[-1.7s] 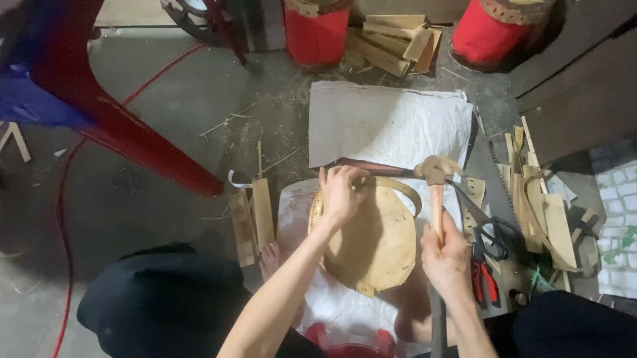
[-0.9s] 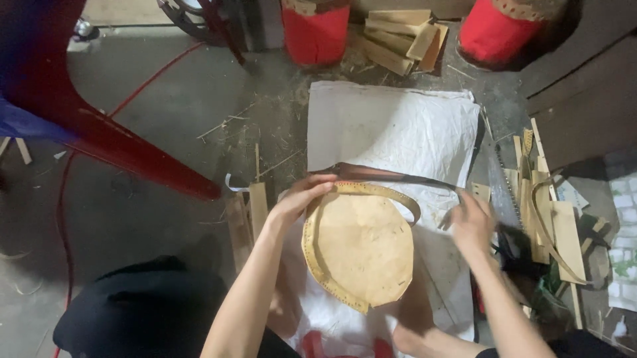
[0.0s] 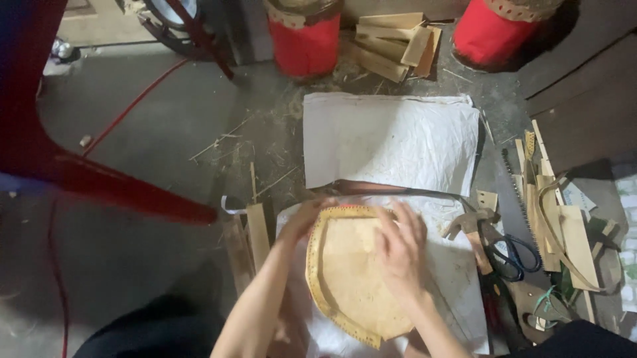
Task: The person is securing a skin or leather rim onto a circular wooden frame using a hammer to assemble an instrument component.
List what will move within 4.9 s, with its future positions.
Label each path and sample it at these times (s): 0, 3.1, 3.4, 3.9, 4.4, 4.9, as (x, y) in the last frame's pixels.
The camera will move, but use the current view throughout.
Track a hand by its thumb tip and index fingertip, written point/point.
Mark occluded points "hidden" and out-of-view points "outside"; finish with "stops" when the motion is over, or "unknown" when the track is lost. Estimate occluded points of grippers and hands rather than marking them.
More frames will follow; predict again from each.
red drum with tan hide top: (362, 275) hidden hidden hidden (373, 295) (377, 283)
perforated leather strip: (326, 214) (330, 227) stops
left hand: (338, 202)/(339, 206) (361, 206)/(354, 211) (360, 217)/(357, 210) (354, 229)/(358, 224) (325, 177)/(336, 172) (336, 217)/(337, 217)

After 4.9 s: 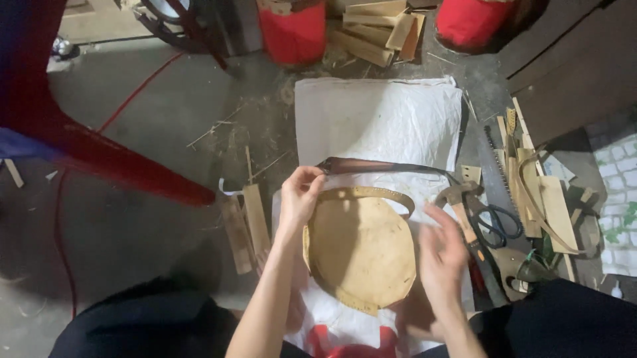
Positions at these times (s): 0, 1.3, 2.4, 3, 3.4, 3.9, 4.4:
perforated leather strip: (326, 195) (341, 189) (345, 190) (346, 189) (346, 188) (343, 191) (340, 192)
left hand: (321, 177)/(322, 178) (356, 183)/(357, 180) (357, 191)/(361, 188) stops
right hand: (424, 231)/(427, 210) (366, 191)/(363, 183) (369, 189)/(363, 182) (364, 191)/(361, 183) (362, 191)/(359, 185) (466, 240)/(479, 241) (464, 228)/(476, 231)

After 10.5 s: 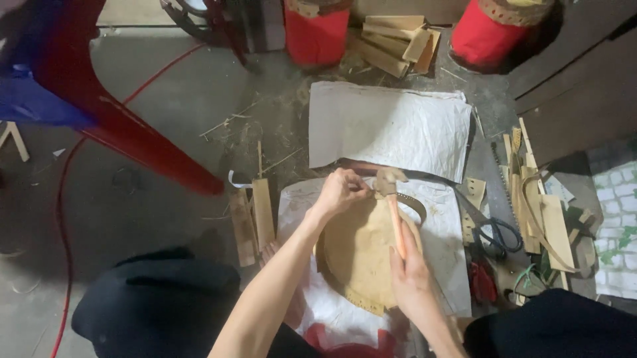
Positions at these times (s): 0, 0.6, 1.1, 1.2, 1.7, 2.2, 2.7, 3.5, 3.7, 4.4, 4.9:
claw hammer with orange and black handle: (402, 250) (406, 255) (403, 257) (403, 257) (404, 257) (414, 253) (413, 251) (413, 254) (414, 254) (409, 255) (408, 253)
right hand: (394, 249)/(400, 219) (399, 257)/(404, 225) (396, 258)/(403, 228) (396, 258)/(403, 228) (397, 258)/(404, 228) (406, 254)/(413, 221) (405, 250)/(411, 216) (406, 254)/(411, 223) (408, 257)/(412, 225) (404, 255)/(407, 220) (404, 256)/(411, 219)

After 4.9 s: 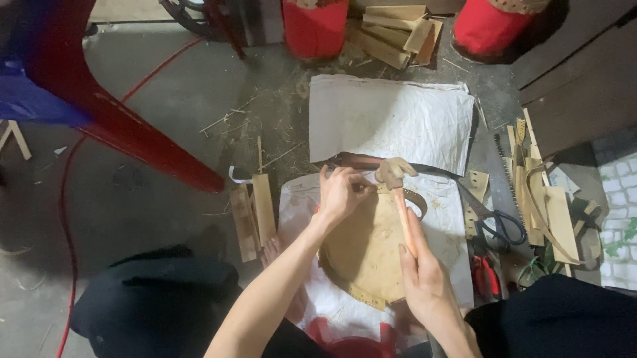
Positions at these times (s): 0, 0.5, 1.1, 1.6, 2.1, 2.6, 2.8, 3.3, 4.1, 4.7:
right hand: (405, 249)/(412, 211) (401, 250)/(407, 213) (398, 248)/(403, 213) (402, 245)/(410, 211) (407, 249)/(416, 212) (407, 253)/(413, 216) (406, 253)/(412, 218) (401, 256)/(406, 220) (399, 245)/(400, 206) (402, 252)/(409, 205)

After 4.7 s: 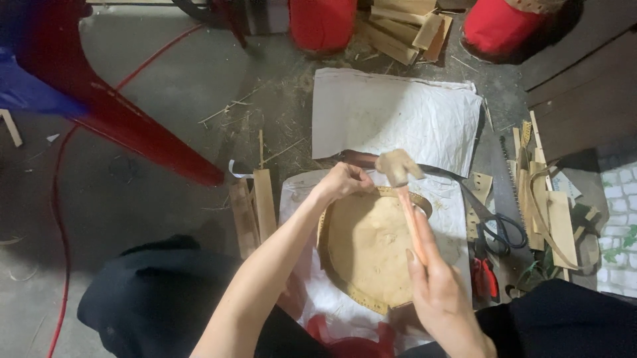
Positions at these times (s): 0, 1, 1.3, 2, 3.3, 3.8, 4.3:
right hand: (411, 259)/(419, 210) (417, 259)/(422, 223) (416, 260)/(420, 223) (409, 254)/(413, 216) (408, 254)/(415, 218) (411, 255)/(418, 220) (409, 261)/(418, 224)

